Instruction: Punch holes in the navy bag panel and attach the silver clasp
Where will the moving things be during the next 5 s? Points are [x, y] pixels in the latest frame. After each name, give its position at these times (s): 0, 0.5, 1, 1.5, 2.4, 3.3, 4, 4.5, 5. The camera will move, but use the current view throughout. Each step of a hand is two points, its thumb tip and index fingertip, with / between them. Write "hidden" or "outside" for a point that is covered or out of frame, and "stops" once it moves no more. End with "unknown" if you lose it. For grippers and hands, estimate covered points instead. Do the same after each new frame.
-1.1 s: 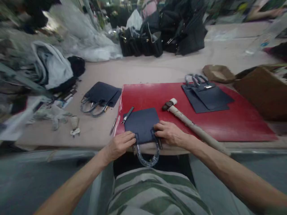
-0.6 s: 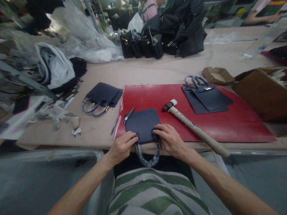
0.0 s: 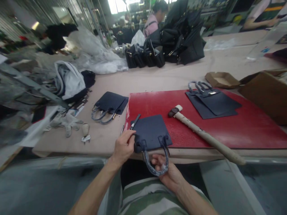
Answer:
navy bag panel with wrapped handle: [152, 133] [150, 133] [149, 129] [151, 134] [150, 134] [150, 133] [149, 134] [148, 127] [147, 129]
flat dark metal chisel punch: [135, 121] [136, 121] [133, 129] [136, 130] [135, 132] [136, 135] [138, 135] [140, 126] [142, 133]
left hand: [133, 135]/[136, 132] [135, 127]/[132, 128] [134, 130]/[133, 129] [143, 134]/[137, 131] [141, 136]/[138, 133] [142, 139]/[138, 136] [143, 140]/[142, 137] [143, 131]/[143, 129] [145, 136]/[145, 134]
right hand: [158, 156]/[154, 156] [157, 154]/[149, 154] [152, 143]/[147, 147] [152, 151]/[146, 154] [147, 148]/[145, 159] [148, 148]/[145, 158] [148, 149]/[144, 159] [144, 144]/[142, 147] [157, 171]/[159, 179]

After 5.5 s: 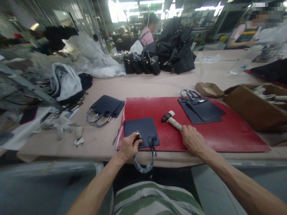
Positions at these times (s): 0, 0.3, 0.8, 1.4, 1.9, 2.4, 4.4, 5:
navy bag panel with wrapped handle: [141, 132] [141, 132] [141, 132] [141, 132] [142, 133] [142, 137] [144, 141] [143, 140]
hammer with tape-wrapped handle: [192, 137] [187, 130] [173, 124] [188, 137] [190, 139] stops
flat dark metal chisel punch: [138, 136] [138, 136] [138, 136] [138, 136] [135, 138] [132, 136] [135, 141] [136, 140]
left hand: [140, 140]/[141, 138] [140, 139]/[140, 138] [140, 140]/[141, 138] [140, 140]/[141, 137] [138, 140]/[138, 138] [137, 138]/[136, 136] [141, 145]/[139, 143] [141, 145]/[141, 142]
right hand: [183, 131]/[184, 132] [178, 124]/[180, 126] [167, 132]/[169, 133] [177, 134]/[176, 129] [149, 147]/[152, 140] [154, 160]/[151, 160] [144, 156]/[141, 164] [144, 155]/[141, 166]

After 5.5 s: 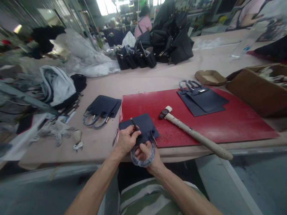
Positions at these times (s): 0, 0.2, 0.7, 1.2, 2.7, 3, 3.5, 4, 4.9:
flat dark metal chisel punch: [135, 126] [136, 129] [138, 134] [140, 135] [139, 133] [122, 127] [104, 130] [104, 132] [104, 134]
slim silver round hole punch: [115, 137] [115, 137] [115, 137] [115, 137] [115, 137] [115, 137] [115, 137] [112, 129] [133, 133]
left hand: [139, 131]/[139, 129] [139, 134]/[140, 133] [141, 137]/[141, 135] [142, 138]/[142, 137] [142, 138]/[142, 137] [128, 129]/[127, 129] [105, 134]/[103, 135] [113, 132]/[111, 135] [135, 133]/[135, 133]
right hand: [139, 142]/[137, 146] [140, 148]/[140, 154] [151, 170]/[153, 177] [183, 129]/[184, 126] [162, 137]/[161, 130] [149, 151]/[146, 137] stops

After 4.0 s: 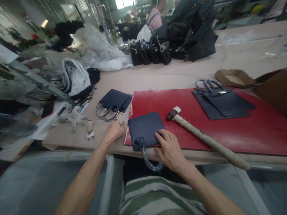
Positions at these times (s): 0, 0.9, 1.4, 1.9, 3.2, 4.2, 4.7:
hammer with tape-wrapped handle: [204, 137] [204, 137] [204, 137] [204, 138] [192, 131] [205, 135] [205, 135]
slim silver round hole punch: [122, 124] [143, 130] [146, 132] [148, 135] [150, 133] [122, 123] [123, 128]
left hand: [123, 127]/[121, 129] [145, 130]/[145, 130] [147, 133]/[148, 133] [149, 135]/[151, 135] [150, 135]/[151, 136] [124, 125]/[123, 124] [132, 148]/[133, 154]
right hand: [158, 147]/[155, 134] [157, 148]/[155, 134] [157, 148]/[155, 134] [183, 130]/[186, 124] [184, 135]/[188, 137] [158, 145]/[157, 134] [162, 148]/[159, 139]

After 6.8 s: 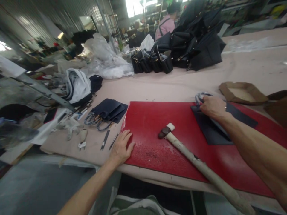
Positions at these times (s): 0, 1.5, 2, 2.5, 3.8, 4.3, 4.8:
white tape-wrapped die punch: [83, 139] [83, 139] [83, 139] hidden [118, 143] [119, 146] [115, 146]
navy bag panel with silver clasp: hidden [139, 139] [140, 138] [141, 137] [141, 149] stops
left hand: [133, 142]/[132, 134] [116, 140]/[120, 137] [113, 137]/[111, 139] [97, 135]/[94, 136] [124, 147]/[126, 142] [124, 150]/[127, 145] [119, 149]/[122, 145]

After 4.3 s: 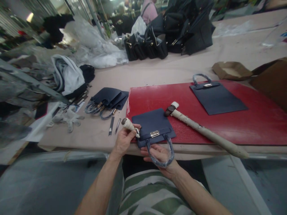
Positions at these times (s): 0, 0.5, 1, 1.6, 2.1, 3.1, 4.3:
white tape-wrapped die punch: [130, 127] [127, 126] [123, 133] [124, 133] [126, 133] [127, 133] [131, 118]
left hand: [136, 130]/[137, 126] [133, 128]/[133, 126] [127, 136]/[130, 131] [128, 137]/[131, 133] [132, 136]/[135, 133] [132, 137]/[136, 133] [136, 122]/[138, 121]
right hand: [150, 149]/[145, 146] [139, 143]/[140, 141] [142, 152]/[140, 139] [142, 150]/[140, 137] unknown

